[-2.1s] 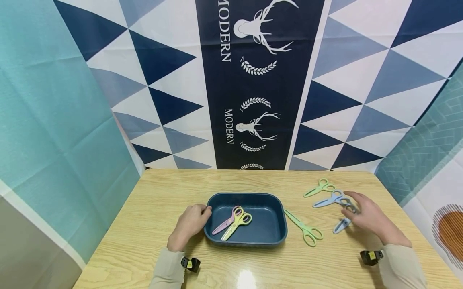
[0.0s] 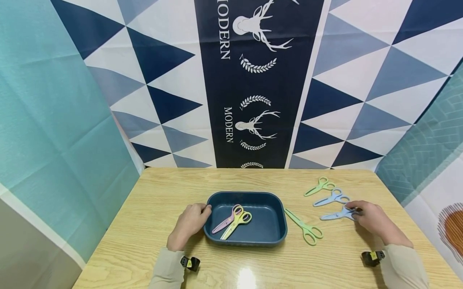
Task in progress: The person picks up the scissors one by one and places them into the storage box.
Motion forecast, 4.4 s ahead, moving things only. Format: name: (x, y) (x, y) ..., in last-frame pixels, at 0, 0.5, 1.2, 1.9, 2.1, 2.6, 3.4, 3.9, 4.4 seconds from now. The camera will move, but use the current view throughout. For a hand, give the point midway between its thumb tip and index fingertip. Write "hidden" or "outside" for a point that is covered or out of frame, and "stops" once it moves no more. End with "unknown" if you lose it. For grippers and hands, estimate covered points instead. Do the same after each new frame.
light blue scissors: (342, 214) (337, 210) (334, 211) (334, 211) (334, 210) (333, 210) (329, 207) (327, 204) (324, 202)
right hand: (358, 210) (353, 211) (350, 213) (350, 214) (350, 213) (348, 213) (344, 210) (342, 209) (340, 207)

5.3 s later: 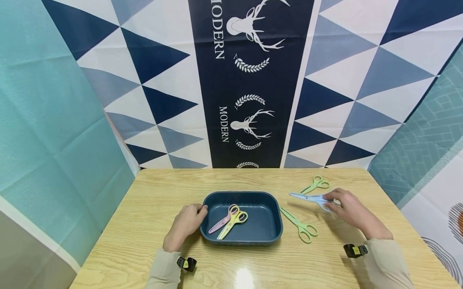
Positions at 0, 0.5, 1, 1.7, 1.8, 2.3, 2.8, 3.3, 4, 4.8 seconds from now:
light blue scissors: (315, 198) (314, 197) (313, 197) (309, 196) (309, 196) (308, 194) (305, 194) (305, 193) (298, 192) (289, 190)
right hand: (331, 203) (329, 200) (328, 200) (325, 198) (325, 197) (323, 196) (320, 196) (319, 196) (313, 194) (305, 193)

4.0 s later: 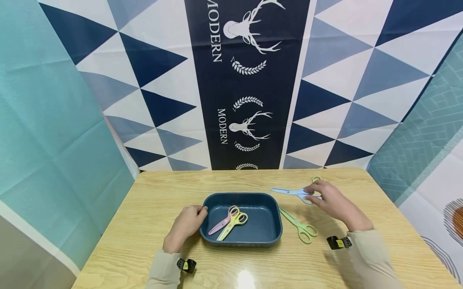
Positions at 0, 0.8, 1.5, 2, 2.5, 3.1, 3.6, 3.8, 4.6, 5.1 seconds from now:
light blue scissors: (297, 193) (288, 191) (278, 189) (271, 189) (264, 191) (254, 193) (250, 195) (249, 195) (241, 198) (238, 200)
right hand: (312, 195) (304, 193) (293, 190) (286, 189) (279, 191) (269, 192) (266, 193) (265, 194) (257, 196) (255, 197)

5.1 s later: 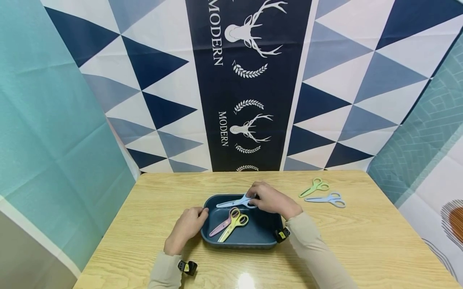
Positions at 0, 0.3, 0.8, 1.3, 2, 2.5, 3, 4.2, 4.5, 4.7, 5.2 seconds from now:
light blue scissors: (239, 202) (238, 203) (236, 203) (234, 204) (230, 211) stops
right hand: (256, 200) (253, 200) (251, 201) (249, 202) (245, 207) (245, 211) (245, 212) (247, 212) (247, 208) (247, 205) (254, 197)

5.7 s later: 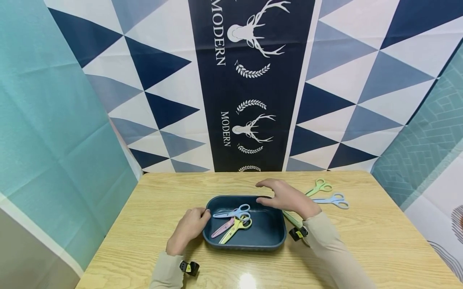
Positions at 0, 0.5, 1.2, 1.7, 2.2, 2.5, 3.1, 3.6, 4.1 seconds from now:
right hand: (264, 193) (268, 189) (285, 190) (293, 199) (299, 205) (301, 210) (307, 221) (307, 224) (307, 229)

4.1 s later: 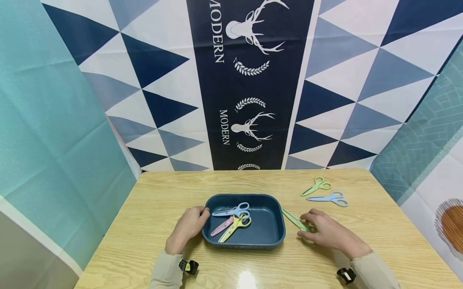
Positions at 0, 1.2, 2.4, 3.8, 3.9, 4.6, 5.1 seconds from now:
large light green scissors: (300, 225) (301, 227) (302, 223) (303, 222) (303, 222) (305, 211) (305, 207)
right hand: (306, 227) (311, 231) (315, 230) (315, 225) (316, 224) (320, 214) (321, 210)

